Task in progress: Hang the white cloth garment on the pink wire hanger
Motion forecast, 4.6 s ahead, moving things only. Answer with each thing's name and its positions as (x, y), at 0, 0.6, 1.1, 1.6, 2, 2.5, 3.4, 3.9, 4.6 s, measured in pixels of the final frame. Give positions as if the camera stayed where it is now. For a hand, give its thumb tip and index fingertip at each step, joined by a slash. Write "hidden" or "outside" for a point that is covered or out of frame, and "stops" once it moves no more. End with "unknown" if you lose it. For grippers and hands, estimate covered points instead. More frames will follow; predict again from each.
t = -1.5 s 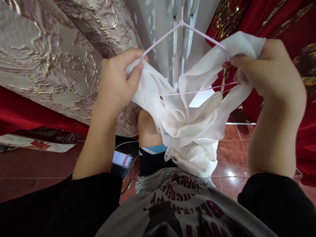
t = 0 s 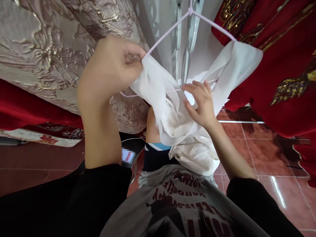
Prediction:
white cloth garment: (184, 122) (182, 124) (181, 124) (178, 119) (184, 132) (192, 125) (193, 125) (193, 125) (195, 122)
pink wire hanger: (188, 61) (188, 64) (190, 64) (191, 64) (184, 64) stops
left hand: (137, 68)/(151, 70) (162, 107)/(144, 100) (168, 108)/(166, 104) (107, 76)/(97, 66) (151, 101)/(156, 95) (156, 93)/(165, 99) stops
right hand: (190, 99)/(185, 89) (186, 102)/(182, 99) (183, 99)/(182, 99) (184, 98)/(185, 99) (181, 104)/(176, 98) (220, 101)/(243, 85) (225, 96)/(224, 95) (232, 99)/(228, 100) (249, 62)/(240, 61)

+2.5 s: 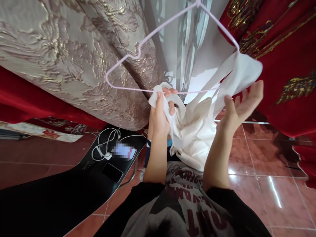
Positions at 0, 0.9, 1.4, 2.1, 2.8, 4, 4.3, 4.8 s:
white cloth garment: (197, 122) (197, 122) (197, 122) (200, 119) (201, 117) (199, 118) (203, 125) (201, 129)
pink wire hanger: (189, 58) (188, 61) (188, 61) (190, 60) (192, 60) (186, 59) (197, 60) (199, 58)
left hand: (162, 90)/(170, 96) (162, 90)/(171, 97) (161, 90)/(170, 97) (162, 89)/(170, 96) (163, 90)/(172, 96) (158, 90)/(169, 97) (162, 88)/(173, 97) (168, 88)/(177, 98)
right hand: (226, 99)/(249, 83) (230, 94)/(229, 93) (238, 97)/(233, 98) (257, 59)/(248, 59) (251, 54)/(259, 67) (282, 58)/(288, 44) (255, 87)/(251, 90) (250, 101)/(245, 100)

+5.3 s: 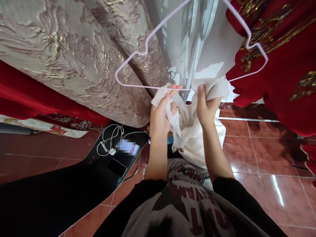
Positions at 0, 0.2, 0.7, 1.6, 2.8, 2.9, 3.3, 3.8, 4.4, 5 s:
white cloth garment: (194, 128) (192, 126) (179, 119) (186, 119) (205, 114) (205, 114) (202, 113) (199, 114) (194, 117) (192, 117)
pink wire hanger: (195, 53) (202, 52) (200, 56) (204, 50) (203, 46) (204, 45) (205, 46) (207, 45) (212, 50) (209, 50)
left hand: (169, 92)/(175, 89) (140, 93)/(150, 90) (124, 73)/(131, 75) (149, 39)/(141, 65) (148, 47)/(146, 56) (148, 49)/(148, 58) (150, 52)/(150, 61) (150, 55)/(153, 66) (170, 100)/(158, 93) (154, 77)/(146, 67)
right hand: (202, 86)/(199, 91) (206, 87)/(201, 89) (203, 90)/(200, 97) (205, 91)/(203, 92) (311, 38)/outside (295, 31)/(311, 24) outside/(280, 46) (294, 38)/(260, 47) (193, 90)/(191, 89) (191, 91)/(191, 90)

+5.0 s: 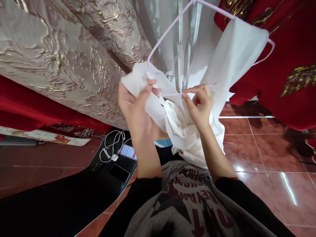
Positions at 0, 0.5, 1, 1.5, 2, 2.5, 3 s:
white cloth garment: (187, 118) (189, 126) (197, 117) (198, 117) (203, 112) (195, 122) (183, 125)
pink wire hanger: (197, 55) (192, 59) (187, 56) (188, 58) (190, 55) (191, 60) (201, 59)
left hand: (147, 83)/(138, 75) (149, 100)/(137, 91) (151, 88)/(157, 94) (152, 89)/(159, 95) (151, 87)/(157, 93) (154, 87)/(161, 92) (136, 105)/(121, 96)
right hand: (184, 94)/(184, 93) (182, 93)/(180, 93) (218, 90)/(255, 69) (228, 87)/(225, 97) (277, 14)/(256, 20) (238, 69)/(226, 69) (199, 90)/(194, 91)

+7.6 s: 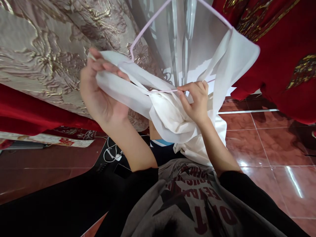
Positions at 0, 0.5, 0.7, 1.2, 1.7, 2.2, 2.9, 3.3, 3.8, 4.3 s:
white cloth garment: (180, 113) (192, 124) (192, 120) (195, 116) (194, 117) (197, 115) (199, 122) (188, 124) (176, 118) (183, 115)
pink wire hanger: (187, 54) (181, 53) (183, 52) (183, 51) (178, 53) (181, 52) (186, 53) (185, 53) (191, 52) (190, 47)
left hand: (96, 61)/(95, 55) (141, 91)/(158, 89) (148, 87)/(164, 94) (151, 88)/(165, 94) (149, 87)/(162, 93) (149, 86)/(162, 94) (153, 86)/(166, 95) (154, 89)/(161, 91) (102, 53)/(127, 67) (143, 60)/(136, 79)
right hand: (180, 92)/(178, 91) (181, 91)/(176, 89) (190, 97)/(183, 93) (208, 88)/(211, 89) (214, 82)/(209, 84) (240, 62)/(229, 78) (260, 74)/(258, 65) (191, 85)/(187, 88) (192, 85)/(188, 86) (210, 80)/(206, 84)

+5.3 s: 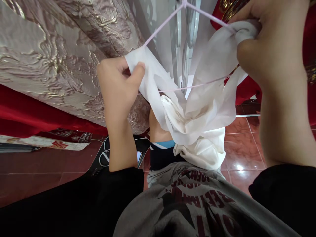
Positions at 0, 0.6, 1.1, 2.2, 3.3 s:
white cloth garment: (193, 112) (192, 116) (188, 117) (187, 123) (192, 121)
pink wire hanger: (189, 56) (186, 54) (191, 55) (194, 61) (185, 62)
left hand: (142, 67)/(132, 82) (153, 69)/(138, 63) (145, 85)/(134, 72) (170, 94)/(165, 91) (152, 93)/(156, 99)
right hand: (247, 44)/(224, 32) (221, 86)/(218, 79) (181, 90)/(176, 83) (181, 94)/(179, 96) (197, 97)/(193, 89)

